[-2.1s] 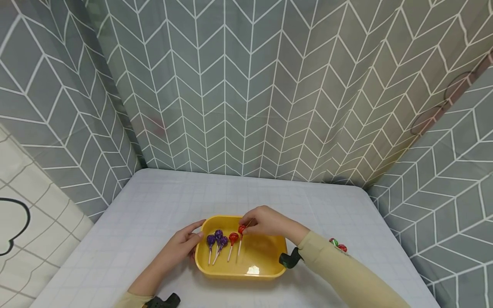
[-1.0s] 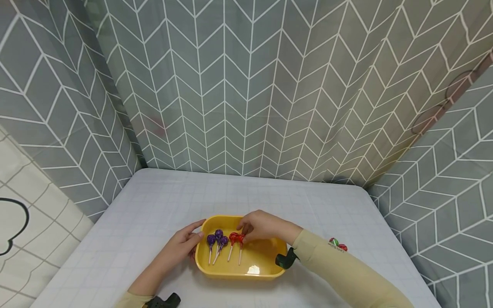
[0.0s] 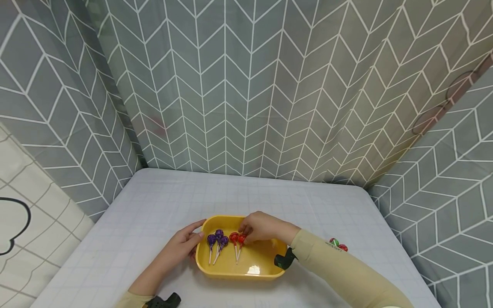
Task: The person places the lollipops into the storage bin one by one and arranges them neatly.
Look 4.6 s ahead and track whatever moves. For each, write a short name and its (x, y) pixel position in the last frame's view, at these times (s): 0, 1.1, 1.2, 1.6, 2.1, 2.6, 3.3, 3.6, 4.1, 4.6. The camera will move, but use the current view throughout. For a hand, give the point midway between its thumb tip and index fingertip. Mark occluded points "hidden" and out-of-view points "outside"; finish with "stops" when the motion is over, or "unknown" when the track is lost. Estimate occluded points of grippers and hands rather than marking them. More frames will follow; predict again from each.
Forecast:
right hand: (239, 241) (242, 229) (243, 228) (253, 223) (281, 219) (313, 220) (342, 241) (342, 249) stops

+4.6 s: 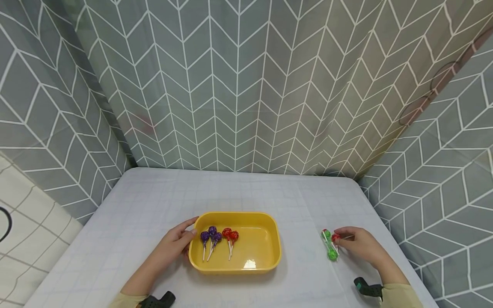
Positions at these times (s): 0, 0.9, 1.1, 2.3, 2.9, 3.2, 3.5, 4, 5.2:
red lollipop: (336, 241) (339, 222) (329, 220) (292, 215) (275, 217) (263, 219) (256, 222) (248, 222) (244, 237)
right hand: (335, 240) (337, 218) (328, 216) (290, 214) (273, 216) (261, 218) (255, 221) (246, 220) (242, 237)

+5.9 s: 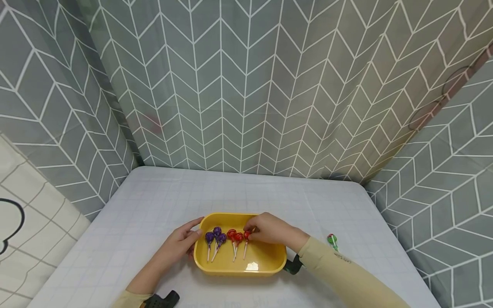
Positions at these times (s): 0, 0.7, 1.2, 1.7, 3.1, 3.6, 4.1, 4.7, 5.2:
right hand: (244, 239) (243, 238) (244, 236) (244, 235) (266, 221) (289, 219) (318, 218) (336, 228) (334, 237)

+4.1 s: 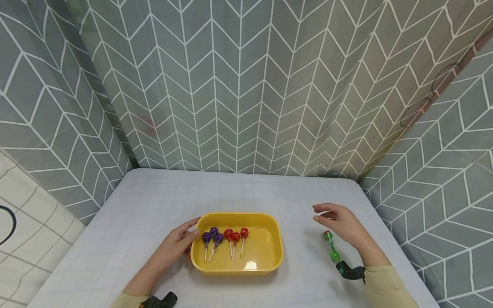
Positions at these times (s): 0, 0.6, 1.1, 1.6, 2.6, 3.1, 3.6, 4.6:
green and red lollipop: (329, 239) (329, 239) (329, 239) (329, 237) (328, 238) (336, 221) (320, 218) (286, 219)
right hand: (313, 216) (331, 225) (330, 234) (328, 237) (328, 238) (335, 217) (319, 214) (284, 218)

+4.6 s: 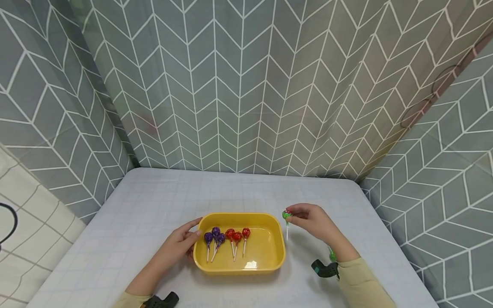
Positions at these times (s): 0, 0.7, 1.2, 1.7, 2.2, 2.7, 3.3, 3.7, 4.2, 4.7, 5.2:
green and red lollipop: (287, 219) (265, 225) (255, 230) (253, 234) (254, 237) stops
right hand: (285, 218) (263, 224) (253, 230) (251, 235) (252, 239) (251, 242) (251, 242) (250, 239) (250, 234) (252, 229) (264, 224)

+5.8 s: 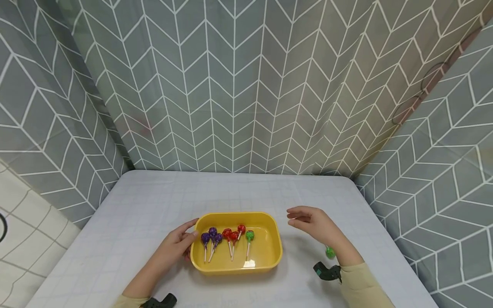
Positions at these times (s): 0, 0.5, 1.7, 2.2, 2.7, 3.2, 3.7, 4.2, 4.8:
green lollipop: (330, 252) (330, 252) (330, 252) (329, 250) (329, 251) (327, 248) (326, 238) (325, 237) (321, 231)
right hand: (287, 220) (314, 225) (335, 247) (329, 256) (327, 255) (326, 252) (322, 238) (322, 234) (320, 228)

